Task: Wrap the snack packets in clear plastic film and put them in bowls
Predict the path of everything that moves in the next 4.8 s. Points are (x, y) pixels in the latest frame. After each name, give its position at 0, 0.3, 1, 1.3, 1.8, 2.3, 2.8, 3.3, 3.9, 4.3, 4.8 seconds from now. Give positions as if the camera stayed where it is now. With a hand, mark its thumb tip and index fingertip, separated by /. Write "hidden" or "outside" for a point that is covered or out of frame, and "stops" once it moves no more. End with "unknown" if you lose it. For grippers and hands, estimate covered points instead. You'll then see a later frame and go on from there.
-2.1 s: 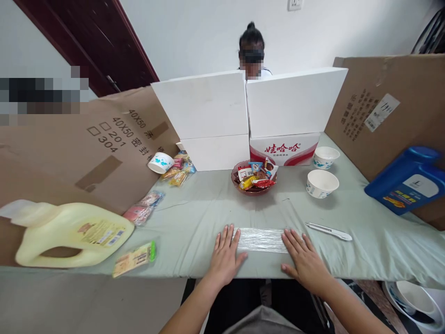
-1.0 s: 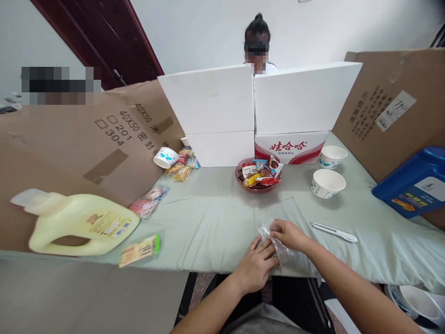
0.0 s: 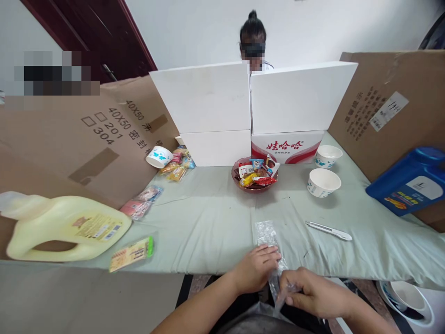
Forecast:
clear plastic film: (273, 260) (271, 249) (267, 246) (265, 246) (267, 238) (265, 228) (266, 228) (268, 219) (268, 213) (266, 215) (271, 214)
left hand: (271, 271)/(281, 269) (271, 275)/(286, 272) (272, 273)/(283, 268) (271, 277)/(278, 265) (260, 261)/(264, 261) (269, 251)/(270, 249) (263, 253)/(267, 247) (257, 225)/(262, 225) (265, 210)/(265, 211) (255, 203)/(256, 203) (264, 209)/(264, 209)
right hand: (287, 302)/(286, 305) (271, 238)/(270, 241) (264, 225)/(265, 229) (263, 225)/(264, 228) (267, 216)/(267, 219) (268, 211)/(270, 211) (264, 231)/(259, 230) (272, 224)/(264, 219) (270, 223)/(267, 220) (268, 222)/(268, 224) (280, 213)/(283, 204)

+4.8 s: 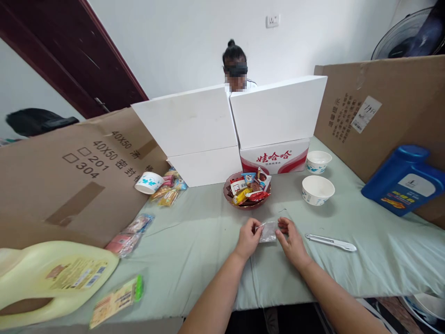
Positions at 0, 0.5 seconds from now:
left hand: (261, 227)/(261, 227) (271, 237)/(270, 232)
right hand: (277, 230)/(279, 219) (276, 232)/(274, 230)

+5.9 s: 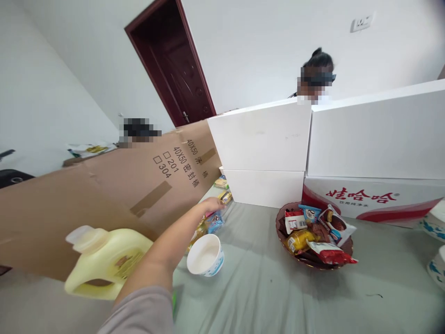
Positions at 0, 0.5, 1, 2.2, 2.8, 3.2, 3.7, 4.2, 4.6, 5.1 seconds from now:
clear plastic film: (225, 198) (247, 227) (289, 282) outside outside outside outside outside outside outside
yellow snack packets: (225, 198) (247, 227) (288, 282) outside outside outside outside outside outside outside

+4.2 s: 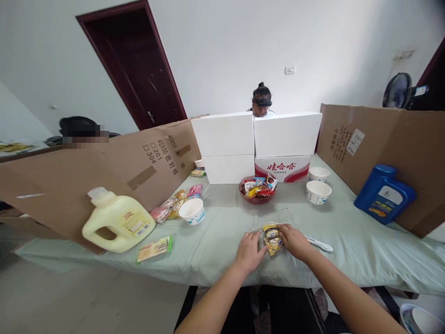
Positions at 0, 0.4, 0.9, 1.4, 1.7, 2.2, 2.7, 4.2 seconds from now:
clear plastic film: (274, 247) (282, 257) (275, 254) (276, 246) (276, 242) (269, 240) (263, 254) (260, 266)
yellow snack packets: (272, 239) (274, 241) (271, 238) (264, 214) (259, 171) (261, 181) stops
left hand: (263, 245)/(262, 237) (261, 280)/(265, 282) (266, 262)/(261, 242) (264, 265)/(262, 244) (263, 265)/(262, 245) (261, 261)/(261, 239) (240, 270)/(244, 266) (222, 274)/(223, 278)
right hand: (281, 231)/(277, 226) (290, 237)/(291, 238) (276, 251)/(266, 230) (275, 224)/(262, 210) (262, 178)/(262, 166) (258, 264)/(252, 243) (291, 287)/(293, 289) (293, 289)/(286, 286)

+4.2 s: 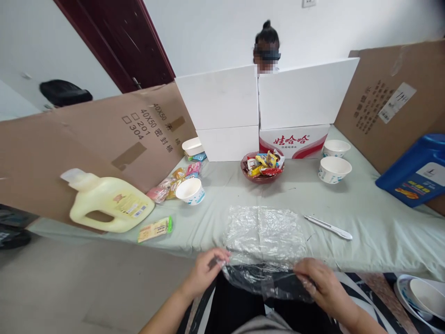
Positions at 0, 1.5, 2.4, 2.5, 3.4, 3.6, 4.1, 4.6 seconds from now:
clear plastic film: (264, 250) (268, 227) (250, 227) (251, 226) (268, 227) (268, 226) (269, 228) (270, 230)
left hand: (223, 258)/(225, 261) (244, 217)/(247, 209) (231, 223)/(226, 210) (222, 222)/(217, 213) (231, 228)/(235, 228) (235, 218)/(238, 217) (239, 215)/(238, 216) (272, 239)/(268, 219)
right hand: (300, 275)/(292, 271) (292, 218)/(296, 220) (267, 232)/(268, 214) (268, 231)/(269, 214) (302, 233)/(300, 236) (299, 223)/(299, 226) (302, 227)/(300, 219) (270, 246)/(271, 223)

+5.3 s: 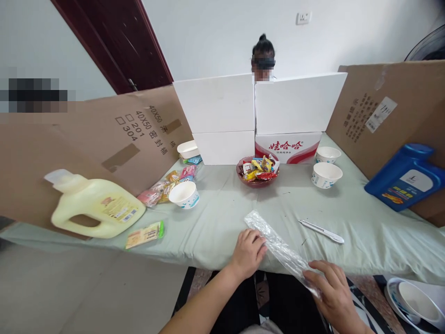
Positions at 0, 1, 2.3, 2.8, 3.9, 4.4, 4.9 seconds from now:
clear plastic film: (282, 250) (266, 237) (274, 241) (272, 232) (269, 227) (294, 189) hidden
left hand: (267, 247)/(267, 243) (258, 238)/(265, 237) (270, 245)/(279, 232) (266, 240)/(271, 219) (257, 236)/(262, 219) (259, 234)/(264, 231) (260, 236)/(264, 231)
right hand: (316, 281)/(304, 275) (267, 223)/(266, 213) (281, 259)/(271, 255) (275, 224)/(275, 229) (265, 248)/(263, 225) (303, 193)/(296, 192) unknown

